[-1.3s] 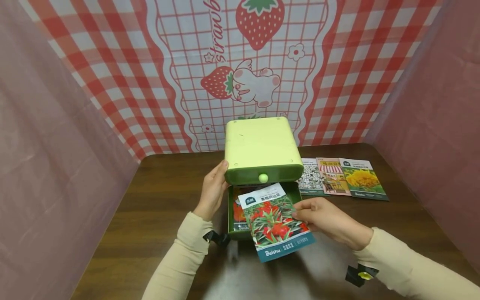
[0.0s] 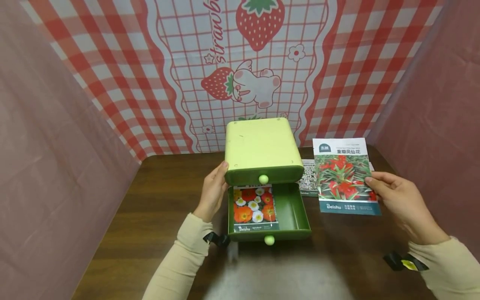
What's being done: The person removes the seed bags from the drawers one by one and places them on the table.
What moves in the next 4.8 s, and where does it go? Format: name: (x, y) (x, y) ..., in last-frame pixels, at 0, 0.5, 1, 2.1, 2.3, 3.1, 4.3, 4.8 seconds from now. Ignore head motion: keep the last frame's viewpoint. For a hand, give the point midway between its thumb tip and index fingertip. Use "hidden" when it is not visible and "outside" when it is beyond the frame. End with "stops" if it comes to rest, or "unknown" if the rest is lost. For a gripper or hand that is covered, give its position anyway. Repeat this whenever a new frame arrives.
red balsam flower seed packet: (345, 175) (335, 193) (324, 208) (322, 215) (322, 215) (319, 203) stops
right hand: (366, 177) (353, 192) (342, 205) (338, 215) (339, 215) (342, 201) (274, 203) (269, 206)

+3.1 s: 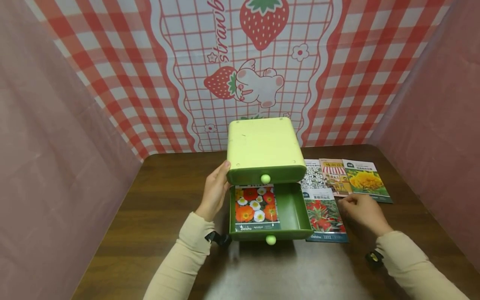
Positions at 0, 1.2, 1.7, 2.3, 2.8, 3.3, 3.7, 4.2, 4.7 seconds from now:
right hand: (344, 202) (276, 204) (271, 206) (267, 205) (266, 205) (266, 205) (267, 207) (267, 200) (273, 192)

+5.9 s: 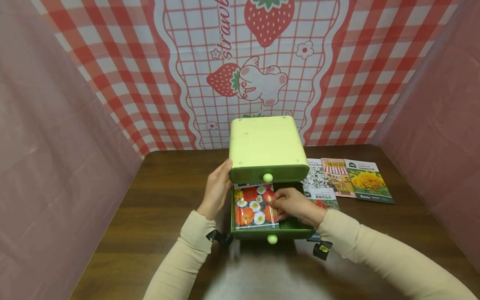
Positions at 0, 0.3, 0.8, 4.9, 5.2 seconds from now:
orange and white poppy seed packet: (255, 206) (256, 206) (259, 203) (357, 212) (358, 214)
right hand: (274, 204) (274, 206) (278, 201) (374, 211) (375, 216)

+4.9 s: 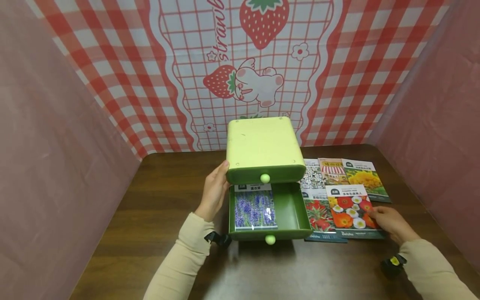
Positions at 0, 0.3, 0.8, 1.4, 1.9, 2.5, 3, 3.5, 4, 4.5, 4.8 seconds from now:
right hand: (371, 210) (372, 215) (373, 217) (373, 218) (373, 204) (343, 182) (297, 194) (275, 202) (267, 206) (266, 207) (266, 202)

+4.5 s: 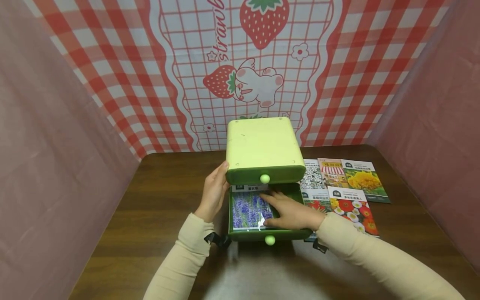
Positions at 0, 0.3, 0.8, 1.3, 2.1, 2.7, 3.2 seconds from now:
purple lavender seed packet: (252, 208) (252, 209) (253, 209) (253, 208) (252, 207) (257, 205) (265, 204)
right hand: (265, 207) (266, 203) (271, 193) (276, 194) (273, 205) (276, 200) (288, 201)

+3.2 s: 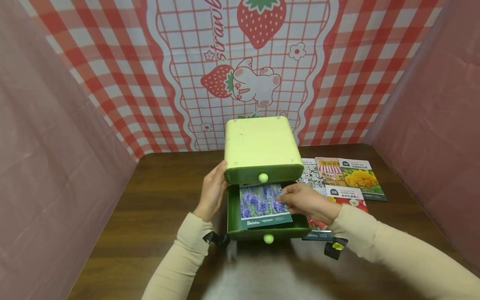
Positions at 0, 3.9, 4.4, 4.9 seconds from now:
purple lavender seed packet: (263, 203) (376, 210) stops
right hand: (286, 199) (396, 212) unknown

